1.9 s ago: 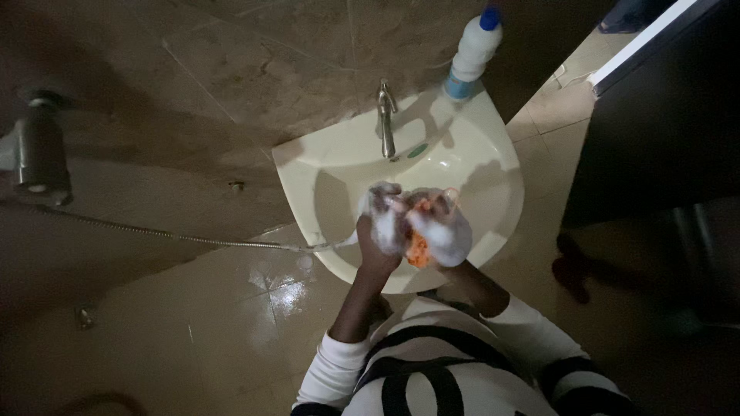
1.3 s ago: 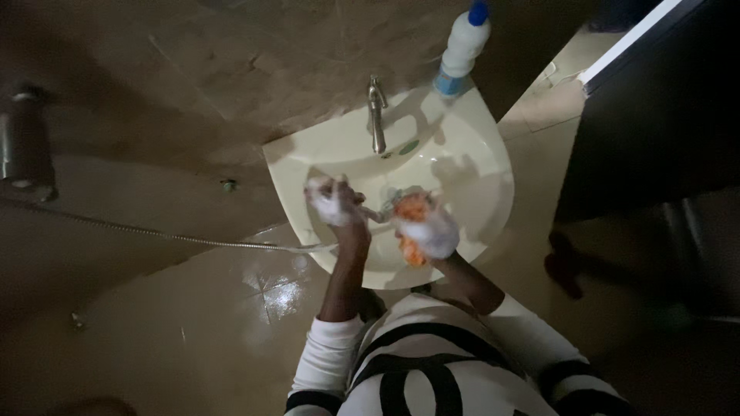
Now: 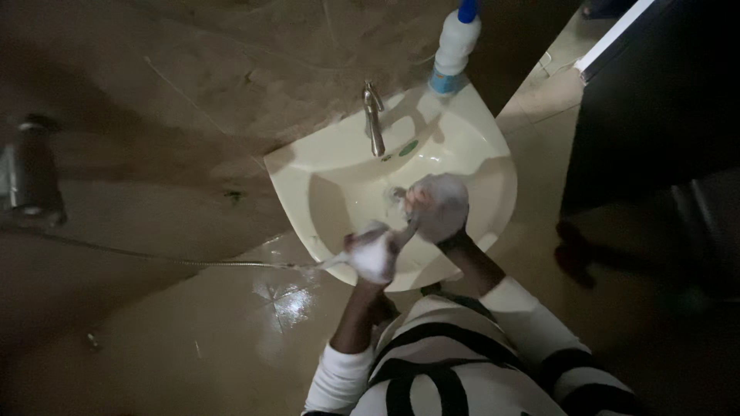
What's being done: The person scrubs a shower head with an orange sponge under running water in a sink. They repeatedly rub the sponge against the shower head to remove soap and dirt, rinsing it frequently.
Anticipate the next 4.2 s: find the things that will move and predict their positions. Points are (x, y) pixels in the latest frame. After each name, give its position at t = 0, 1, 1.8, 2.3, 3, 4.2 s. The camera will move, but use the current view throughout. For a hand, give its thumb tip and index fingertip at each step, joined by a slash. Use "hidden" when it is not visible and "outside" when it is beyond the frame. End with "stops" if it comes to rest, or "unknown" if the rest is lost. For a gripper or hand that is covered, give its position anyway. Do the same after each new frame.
orange mesh sponge: (419, 201) (428, 211) (408, 239) (452, 185) (424, 203) (406, 223)
round chrome handheld shower head: (439, 194) (460, 128) (436, 182) (385, 205) (395, 145) (452, 144)
left hand: (392, 236)/(390, 236) (407, 214)/(403, 195) (390, 212)/(389, 214) (352, 229)/(347, 226) (375, 180)/(369, 186) (369, 234)/(365, 229)
right hand: (410, 202)/(415, 196) (412, 213)/(413, 205) (413, 206)/(405, 206) (467, 170)/(447, 176) (444, 193)/(423, 183) (417, 192)/(408, 193)

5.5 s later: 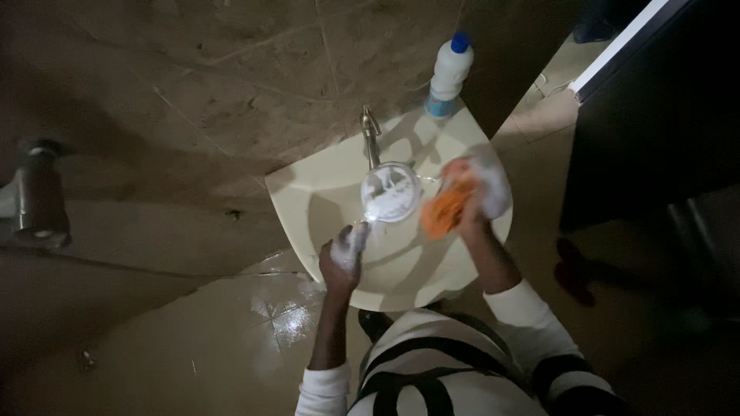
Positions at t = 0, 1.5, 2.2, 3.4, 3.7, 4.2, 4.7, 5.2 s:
orange mesh sponge: (447, 206) (432, 185) (422, 207) (410, 215) (407, 215) (409, 213) (419, 213) (407, 242)
round chrome handheld shower head: (391, 192) (411, 222) (431, 160) (450, 162) (427, 139) (470, 145) (500, 141) (468, 169)
left hand: (361, 228)/(349, 224) (388, 255)/(377, 236) (370, 226)/(368, 221) (392, 224)/(381, 218) (378, 217)/(378, 215) (380, 240)/(374, 226) (380, 231)/(373, 229) (392, 256)/(383, 225)
right hand: (487, 177)/(470, 169) (416, 188)/(408, 169) (425, 180)/(422, 167) (421, 200)/(417, 185) (416, 195)/(413, 183) (414, 184)/(405, 172) (428, 184)/(417, 178) (413, 215)/(404, 214)

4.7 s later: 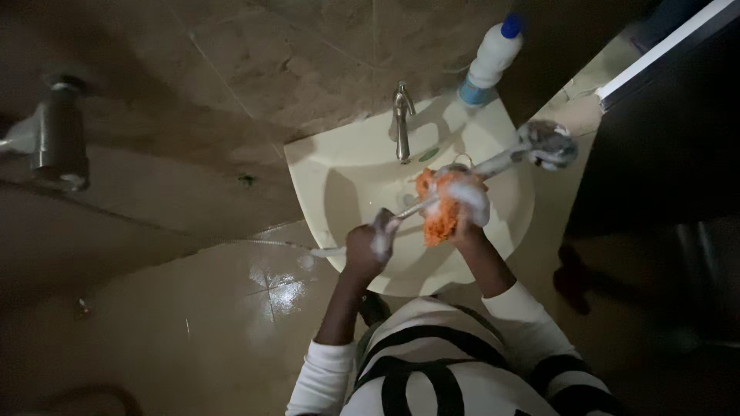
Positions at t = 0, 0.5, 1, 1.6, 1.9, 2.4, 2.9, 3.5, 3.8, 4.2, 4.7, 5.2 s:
orange mesh sponge: (441, 208) (423, 236) (424, 236) (435, 224) (437, 229) (420, 236) (424, 236) (426, 227) (445, 218) (416, 234) (408, 229) (404, 227)
round chrome handheld shower head: (547, 144) (503, 170) (468, 185) (419, 185) stops
flexible metal shower hose: (237, 242) (234, 243) (240, 255) (234, 245) (228, 248) (235, 248) (233, 256) (220, 241) (227, 239) (227, 251) (244, 231) (237, 237)
left hand: (397, 222)/(390, 218) (405, 248)/(399, 216) (390, 247)/(386, 224) (383, 242)/(371, 241) (376, 240)/(363, 243) (380, 232)/(372, 228) (397, 247)/(392, 233) (395, 248)/(396, 228) (411, 247)/(401, 236) (398, 249)/(398, 222) (405, 237)/(398, 217) (376, 236)/(369, 234)
right hand: (454, 179)/(443, 171) (433, 209)/(423, 207) (431, 209)/(419, 214) (454, 191)/(445, 200) (459, 203)/(451, 215) (438, 207)/(425, 203) (439, 214)/(429, 203) (449, 212)/(435, 194) (469, 209)/(453, 191) (438, 219)/(418, 209) (429, 211)/(414, 207) (425, 197)/(409, 198)

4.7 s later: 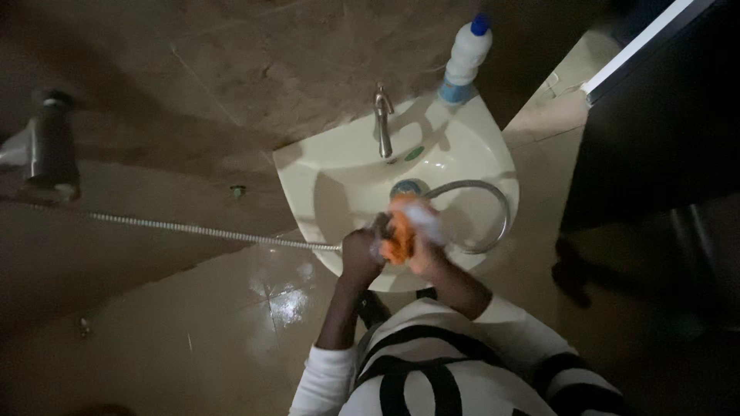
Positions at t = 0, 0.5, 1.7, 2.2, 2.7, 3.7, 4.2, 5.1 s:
orange mesh sponge: (400, 230) (394, 227) (375, 258) (336, 227) (280, 211) (269, 213) (344, 199) (449, 189)
flexible metal shower hose: (237, 236) (231, 244) (226, 273) (250, 217) (214, 209) (224, 201) (268, 197) (279, 244)
left hand: (394, 236)/(387, 217) (368, 238)/(361, 236) (288, 252)/(278, 256) (323, 237)/(308, 218) (246, 220)/(261, 215) (294, 238)/(298, 228) (323, 228)/(305, 215) (433, 222)/(420, 226)
right hand: (419, 212)/(405, 208) (413, 197)/(398, 199) (363, 238)/(355, 248) (333, 221)/(323, 228) (280, 213)/(275, 213) (265, 213)/(255, 220) (340, 208)/(335, 191) (447, 175)/(447, 162)

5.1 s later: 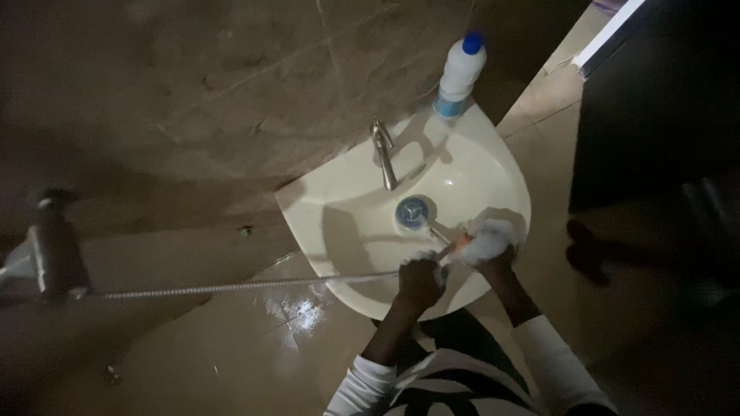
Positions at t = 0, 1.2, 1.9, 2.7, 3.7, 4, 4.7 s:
orange mesh sponge: (465, 242) (499, 242) (483, 244) (495, 240) (471, 224) (483, 211) (553, 209)
round chrome handheld shower head: (413, 213) (488, 204) (511, 198) (492, 196) (479, 194) (481, 193) (458, 200)
flexible metal shower hose: (289, 282) (288, 276) (294, 270) (286, 268) (292, 270) (294, 268) (287, 266)
left hand: (447, 270)/(433, 272) (441, 252)/(444, 240) (449, 242)/(462, 211) (456, 242)/(457, 219) (444, 245)/(445, 225) (445, 240)/(441, 222) (437, 217)/(433, 217)
right hand: (464, 228)/(465, 213) (518, 238)/(512, 225) (506, 214)/(487, 205) (523, 241)/(508, 223) (477, 230)/(469, 214) (487, 223)/(480, 207) (589, 203)/(574, 186)

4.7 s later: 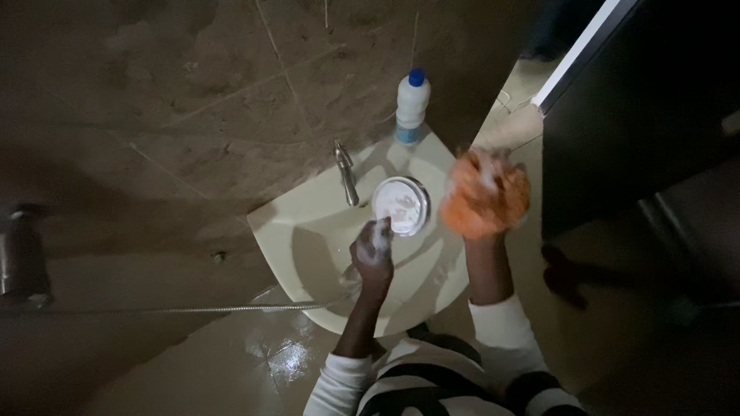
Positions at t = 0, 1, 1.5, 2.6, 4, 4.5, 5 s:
orange mesh sponge: (483, 196) (450, 232) (411, 256) (424, 230) (438, 238) (423, 221) (440, 212)
round chrome handheld shower head: (400, 206) (401, 223) (399, 208) (405, 199) (480, 179) (470, 171) (475, 156)
left hand: (387, 226)/(385, 226) (437, 242)/(400, 199) (393, 212)/(397, 196) (399, 226)/(394, 211) (395, 237)/(394, 238) (383, 246)/(381, 227) (385, 241)/(384, 230)
right hand: (512, 184)/(495, 172) (453, 222)/(442, 206) (426, 234)/(411, 216) (456, 223)/(437, 204) (463, 207)/(432, 202) (436, 201)/(422, 191) (434, 200)/(432, 178)

